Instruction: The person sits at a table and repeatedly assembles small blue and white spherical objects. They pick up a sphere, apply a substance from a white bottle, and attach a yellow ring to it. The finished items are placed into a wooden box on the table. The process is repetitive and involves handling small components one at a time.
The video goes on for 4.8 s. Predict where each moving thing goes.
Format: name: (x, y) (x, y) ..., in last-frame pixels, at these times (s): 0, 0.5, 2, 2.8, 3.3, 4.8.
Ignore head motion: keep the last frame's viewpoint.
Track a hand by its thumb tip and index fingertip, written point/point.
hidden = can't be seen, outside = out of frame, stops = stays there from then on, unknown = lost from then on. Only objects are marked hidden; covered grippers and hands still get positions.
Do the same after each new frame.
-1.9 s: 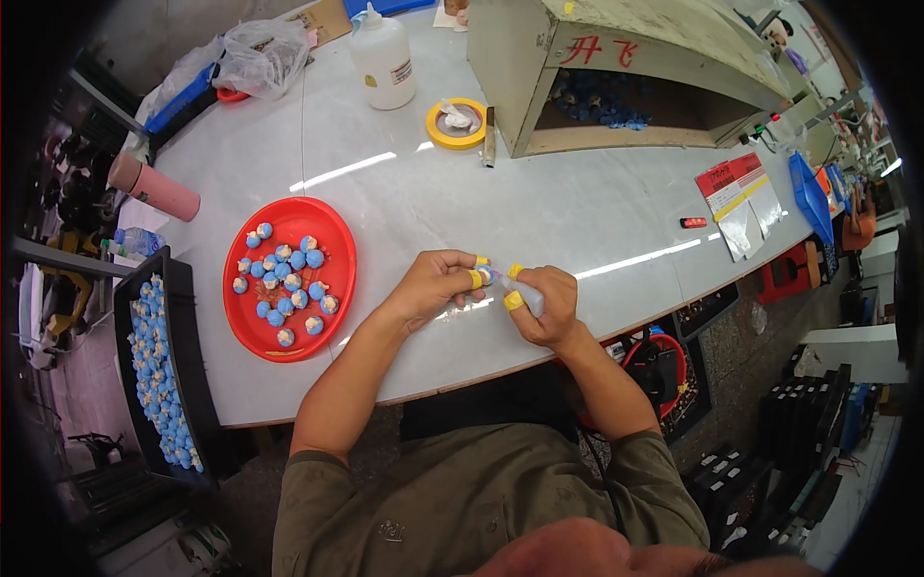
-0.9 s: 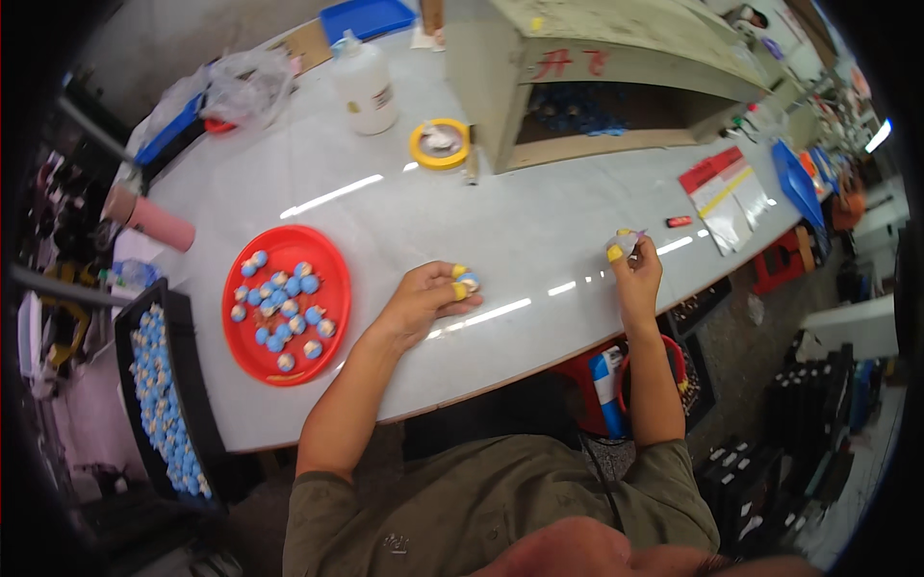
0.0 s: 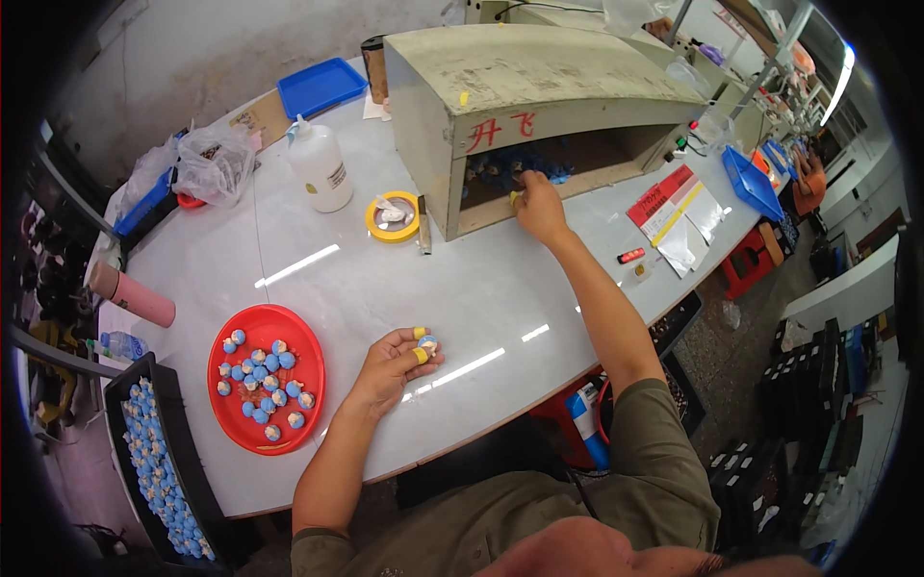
blue and white toy head: (429, 345) (430, 344) (410, 325) (421, 325) stops
left hand: (426, 348)/(428, 337) (428, 347)/(430, 333) (408, 328)/(409, 321) (413, 327)/(419, 318) (416, 329)/(419, 319) (406, 323)/(417, 322)
right hand: (523, 195)/(525, 180) (522, 192)/(522, 182) (436, 336)/(427, 318) (435, 331)/(429, 312) (435, 332)/(428, 313) (422, 330)/(429, 322)

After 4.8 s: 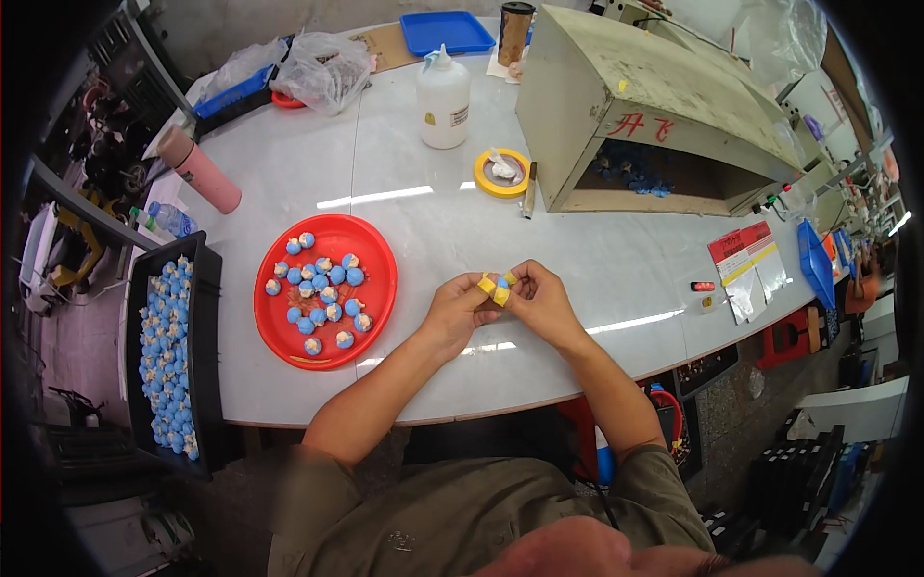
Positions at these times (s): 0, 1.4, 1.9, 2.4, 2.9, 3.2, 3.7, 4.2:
blue and white toy head: (498, 286) (491, 280) (506, 274) (507, 290) (503, 289) (504, 289) (508, 286) (448, 259)
small blue plastic cap piece: (502, 281) (492, 277) (504, 272) (505, 291) (501, 289) (503, 288) (506, 282) (443, 250)
left hand: (489, 277)/(498, 280) (484, 271)/(489, 275) (494, 275)/(497, 267) (497, 293)/(501, 287) (491, 286)/(497, 286) (492, 287)/(495, 287) (499, 288)/(498, 284) (435, 255)/(430, 249)

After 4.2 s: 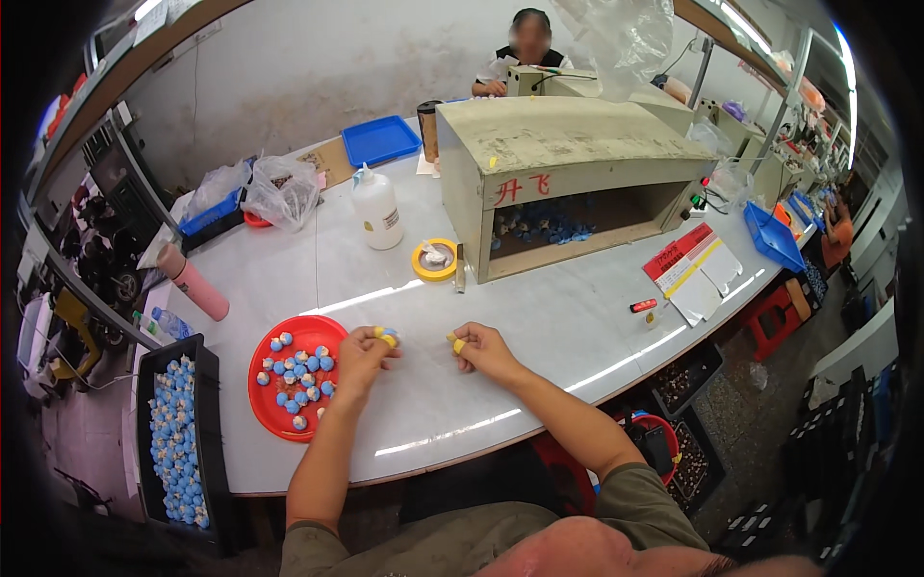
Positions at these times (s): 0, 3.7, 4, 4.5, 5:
small translucent glue bottle: (651, 319) (661, 323) (534, 337) (501, 376) (496, 376)
blue and white toy head: (390, 338) (282, 350) stops
left hand: (385, 338)/(382, 335) (464, 375)/(469, 364) (465, 370)/(470, 363) (471, 379)/(477, 368) (472, 378)/(477, 369)
right hand: (453, 344)/(450, 342) (648, 317)/(670, 313) (531, 345)/(536, 323) (497, 377)/(499, 364) (488, 378)/(493, 366)

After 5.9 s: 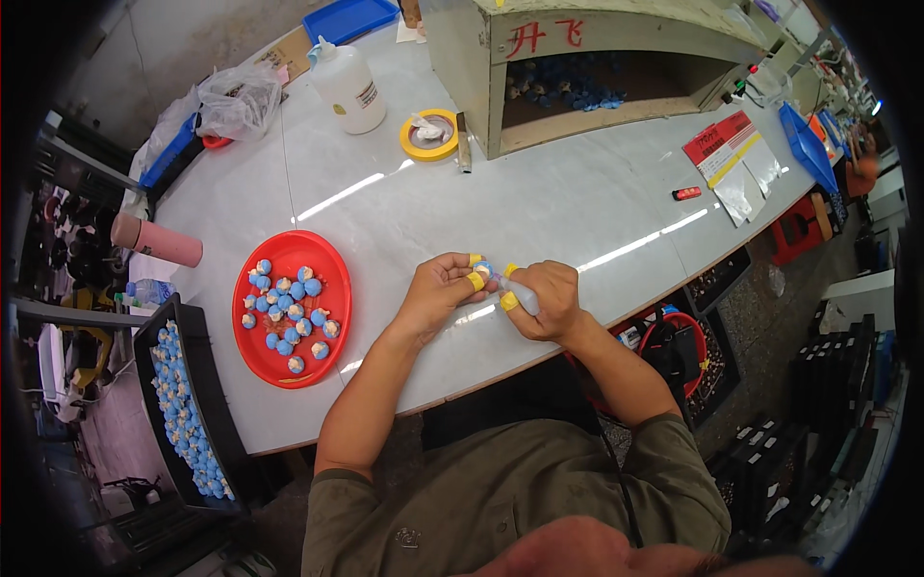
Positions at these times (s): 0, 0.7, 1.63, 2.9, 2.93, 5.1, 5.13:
small translucent glue bottle: (520, 294) (519, 291) (613, 239) (692, 218) stops
blue and white toy head: (482, 270) (482, 273) (479, 267) (476, 259) (471, 258) (475, 248) (475, 248)
left hand: (479, 276)/(484, 262) (484, 278)/(485, 265) (478, 270)/(480, 259) (475, 262)/(475, 249) (472, 260)/(472, 247) (471, 252)/(472, 241) (471, 252)/(472, 241)
right hand: (508, 294)/(515, 279) (509, 291)/(516, 277) (607, 245)/(615, 224) (555, 115)/(562, 110) (554, 117)/(560, 111) (491, 248)/(481, 233) (491, 248)/(482, 233)

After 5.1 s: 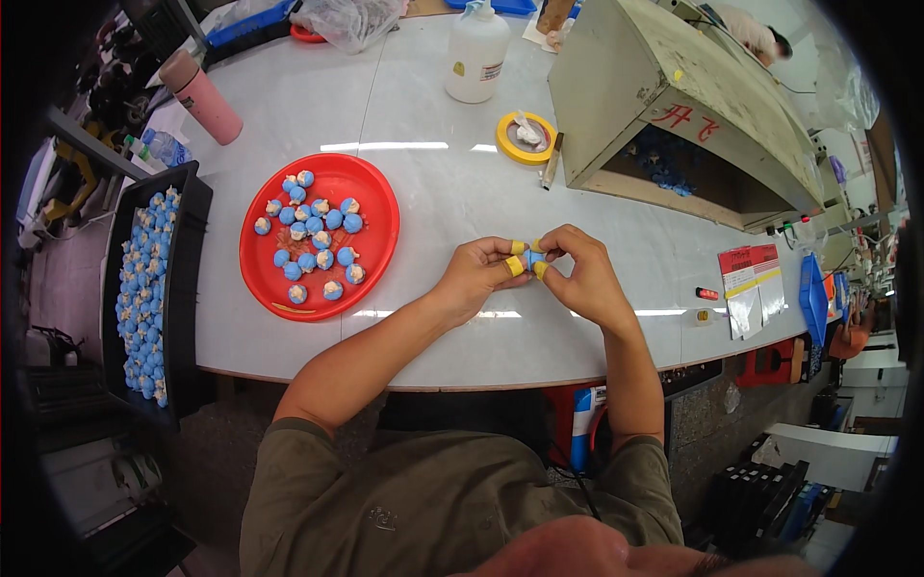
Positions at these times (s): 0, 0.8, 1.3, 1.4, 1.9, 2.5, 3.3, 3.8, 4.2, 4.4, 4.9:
blue and white toy head: (527, 260) (524, 256) (515, 261) (515, 261) (520, 267) (520, 269) (527, 253) (524, 268) (520, 260) (522, 259) (494, 243)
small blue plastic cap piece: (537, 260) (526, 256) (515, 258) (515, 259) (517, 265) (519, 265) (525, 251) (521, 266) (518, 258) (519, 257) (494, 239)
left hand: (522, 261)/(526, 252) (517, 249)/(524, 255) (509, 248)/(513, 256) (510, 247)/(513, 257) (516, 255)/(517, 267) (518, 259)/(518, 266) (516, 251)/(519, 247) (514, 268)/(516, 263) (510, 255)/(513, 253) (512, 259)/(515, 255) (494, 248)/(487, 237)
right hand: (546, 267)/(545, 249) (529, 256)/(534, 256) (522, 246)/(524, 269) (522, 247)/(526, 270) (528, 258)/(529, 274) (529, 260)/(530, 276) (537, 253)/(532, 248) (532, 275)/(527, 266) (529, 264)/(520, 255) (530, 261)/(522, 254) (554, 248)/(547, 238)

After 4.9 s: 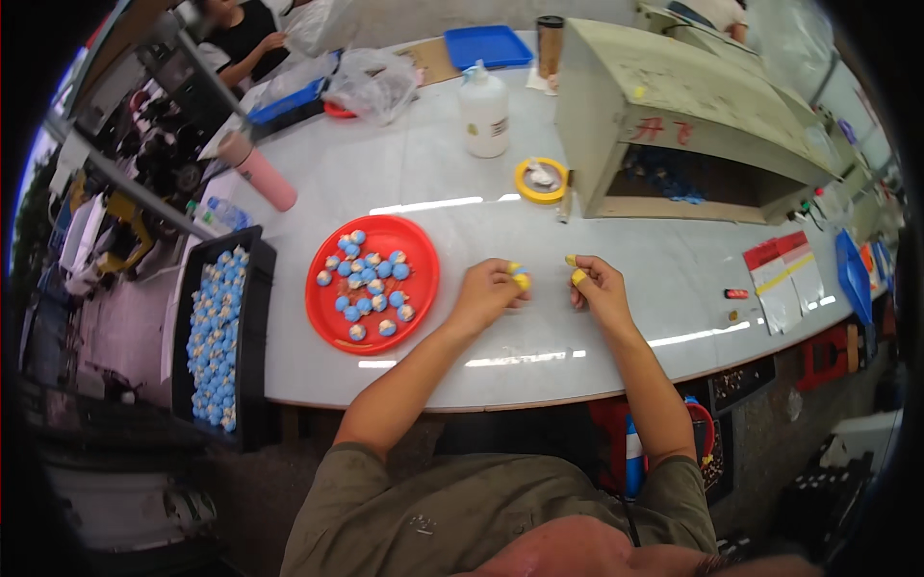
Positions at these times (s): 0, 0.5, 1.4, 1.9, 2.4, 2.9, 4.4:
small translucent glue bottle: (733, 314) (733, 314) (733, 314) (733, 314) (737, 317) (738, 314) (598, 339)
blue and white toy head: (521, 276) (368, 255) stops
blue and white toy head: hidden hidden (567, 313) (568, 320) (566, 319) (565, 325) (561, 333)
left hand: (522, 280)/(517, 272) (399, 292)/(385, 270) (564, 314)/(571, 306) (565, 320)/(571, 312) (562, 319)/(570, 312) (564, 327)/(571, 317) (564, 335)/(569, 327)
right hand: (576, 273)/(570, 265) (646, 190)/(649, 178) (576, 329)/(589, 281) (619, 325)/(636, 293) (724, 317)/(753, 316) (730, 315)/(745, 309) (588, 338)/(598, 326)

